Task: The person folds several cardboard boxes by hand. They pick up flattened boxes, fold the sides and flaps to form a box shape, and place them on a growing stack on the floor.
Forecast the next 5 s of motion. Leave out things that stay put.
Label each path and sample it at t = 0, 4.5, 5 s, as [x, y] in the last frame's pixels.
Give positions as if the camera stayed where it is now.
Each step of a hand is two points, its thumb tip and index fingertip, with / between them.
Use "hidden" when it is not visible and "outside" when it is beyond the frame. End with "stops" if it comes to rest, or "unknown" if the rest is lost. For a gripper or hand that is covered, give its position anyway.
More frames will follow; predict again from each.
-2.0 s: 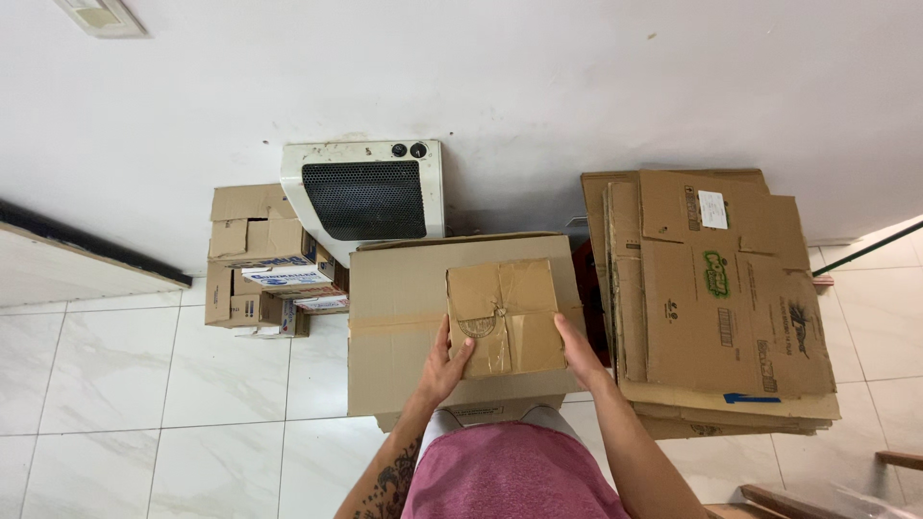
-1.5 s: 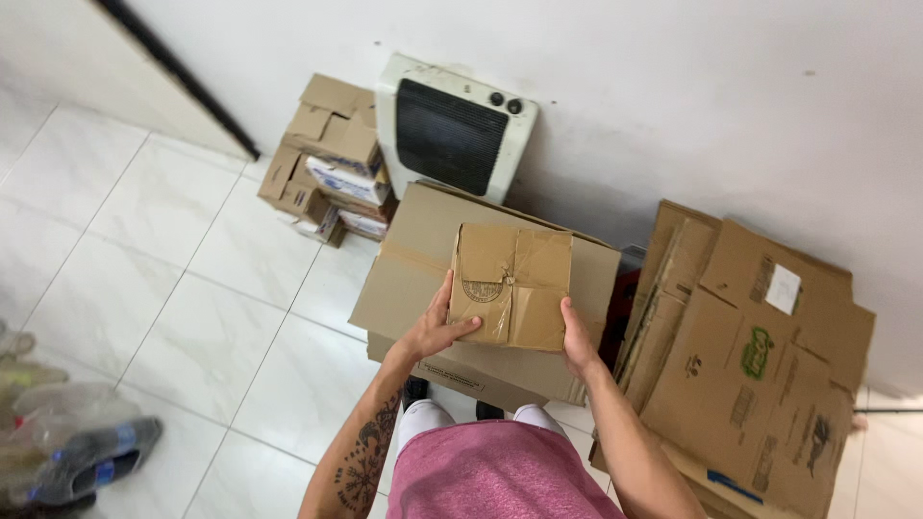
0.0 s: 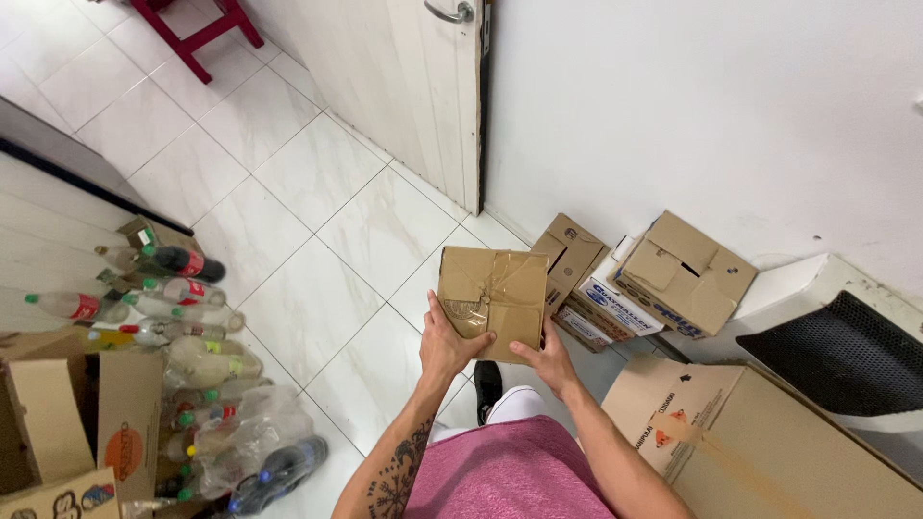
left hand: [495, 341]/[429, 295] outside outside

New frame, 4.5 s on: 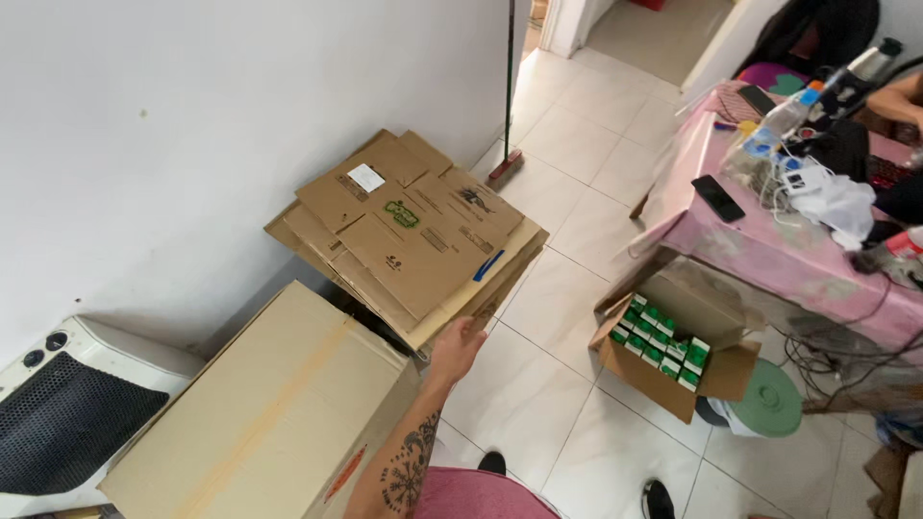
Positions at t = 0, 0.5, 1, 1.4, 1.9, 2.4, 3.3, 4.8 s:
cardboard box with green logo: [399, 223] [399, 223] [404, 224] [337, 202] [268, 338] [255, 417] [241, 419] [252, 417]
left hand: [485, 327]/[470, 314] [467, 283]/[453, 235] [451, 283]/[452, 240] [306, 227]/[319, 208] [222, 488]/[187, 488] outside [86, 502]/[77, 484] [181, 448]/[169, 439]

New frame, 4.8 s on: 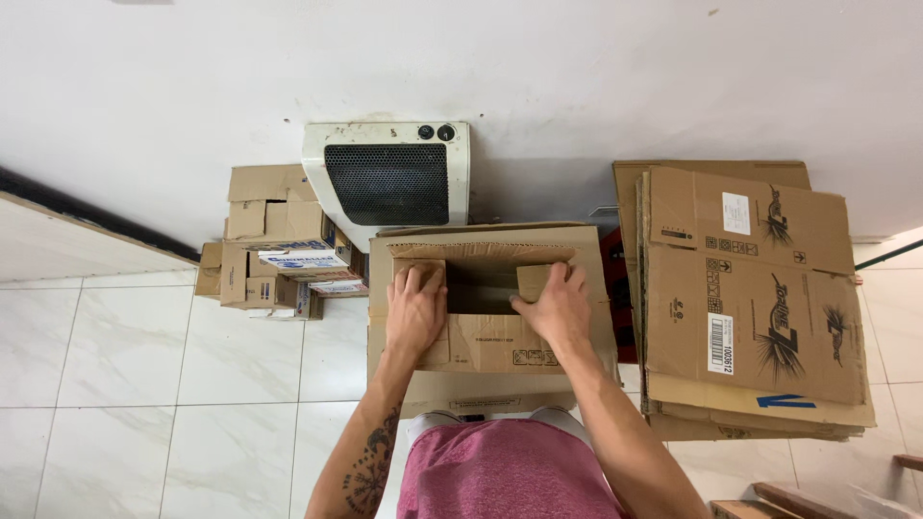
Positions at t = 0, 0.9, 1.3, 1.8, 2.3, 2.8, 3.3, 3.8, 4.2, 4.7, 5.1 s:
cardboard box with green logo: [483, 306] [485, 309] [487, 308] [490, 312] [490, 311] [493, 275] [492, 313] [491, 318] [488, 320] [500, 319] [500, 325]
left hand: [444, 289]/[440, 273] [420, 277]/[404, 260] [424, 284]/[415, 271] [436, 294]/[414, 262] [433, 287]/[403, 269] [354, 283]/[389, 274] [397, 312]/[401, 308] [410, 286]/[425, 262] [402, 291]/[428, 259] [442, 289]/[431, 266] [466, 288]/[452, 297]
right hand: [511, 300]/[553, 276] [570, 282]/[575, 297] [576, 282]/[579, 276] [533, 294]/[564, 285] [540, 285]/[574, 290] [560, 336]/[600, 280] [545, 368]/[580, 322] [566, 382]/[578, 378] [552, 390]/[564, 389] [539, 343]/[560, 310] [525, 320]/[569, 299]

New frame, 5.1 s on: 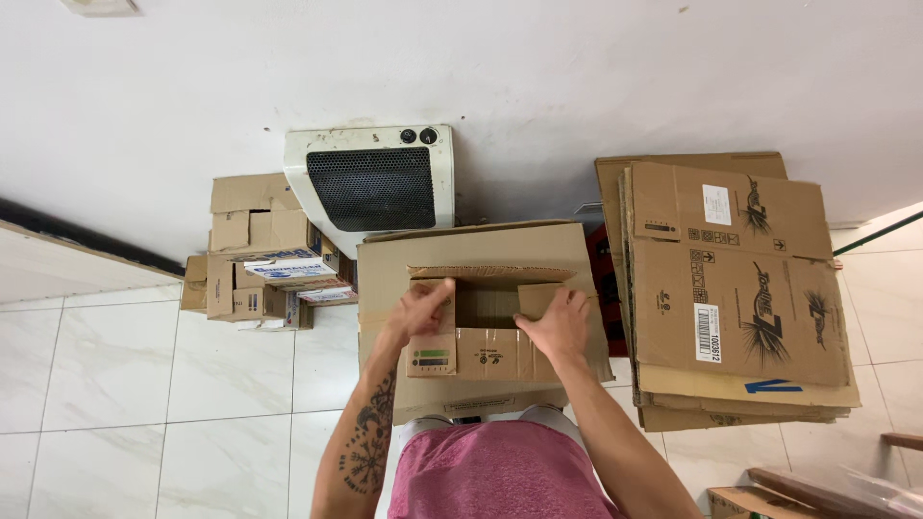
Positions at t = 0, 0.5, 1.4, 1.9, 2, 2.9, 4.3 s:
left hand: [454, 287]/[440, 297] [442, 283]/[431, 301] [440, 301]/[427, 298] [442, 304]/[413, 284] [439, 307]/[440, 274] [456, 316]/[477, 307] [445, 317]/[413, 304]
right hand: [514, 316]/[557, 294] [536, 308]/[564, 302] [590, 302]/[584, 304] [561, 298]/[568, 303] [562, 298]/[567, 304] [534, 322]/[550, 319] [539, 330]/[562, 332]

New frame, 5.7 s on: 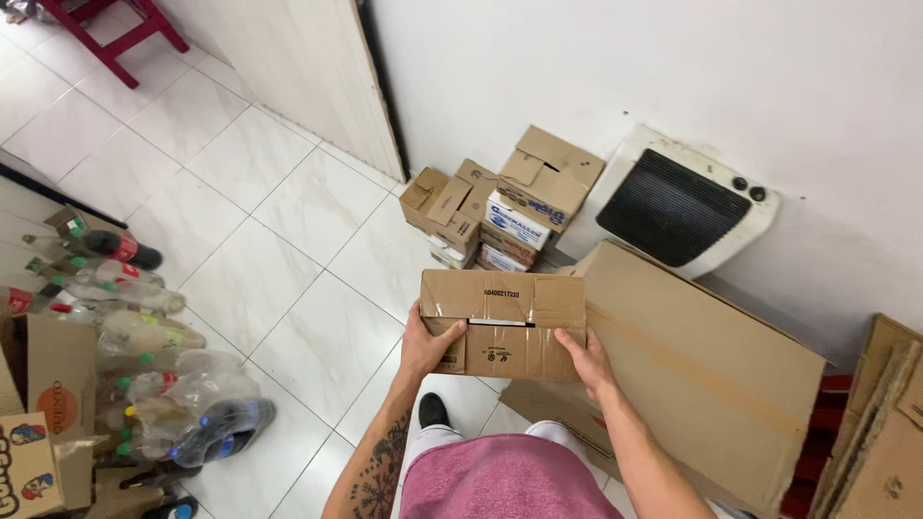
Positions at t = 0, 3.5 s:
cardboard box with green logo: [502, 323] [455, 138]
left hand: [464, 319]/[420, 299] [441, 212]/[423, 186]
right hand: [543, 320]/[576, 319] [459, 353]/[466, 359]

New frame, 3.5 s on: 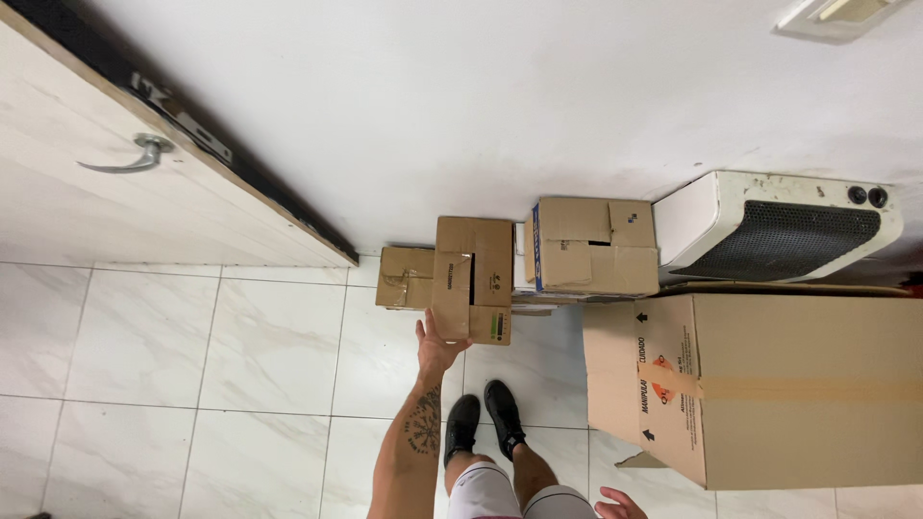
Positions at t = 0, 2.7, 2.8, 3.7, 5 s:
cardboard box with green logo: [473, 280] hidden hidden [504, 299] [504, 299]
left hand: [473, 341]/[424, 311] outside outside outside outside

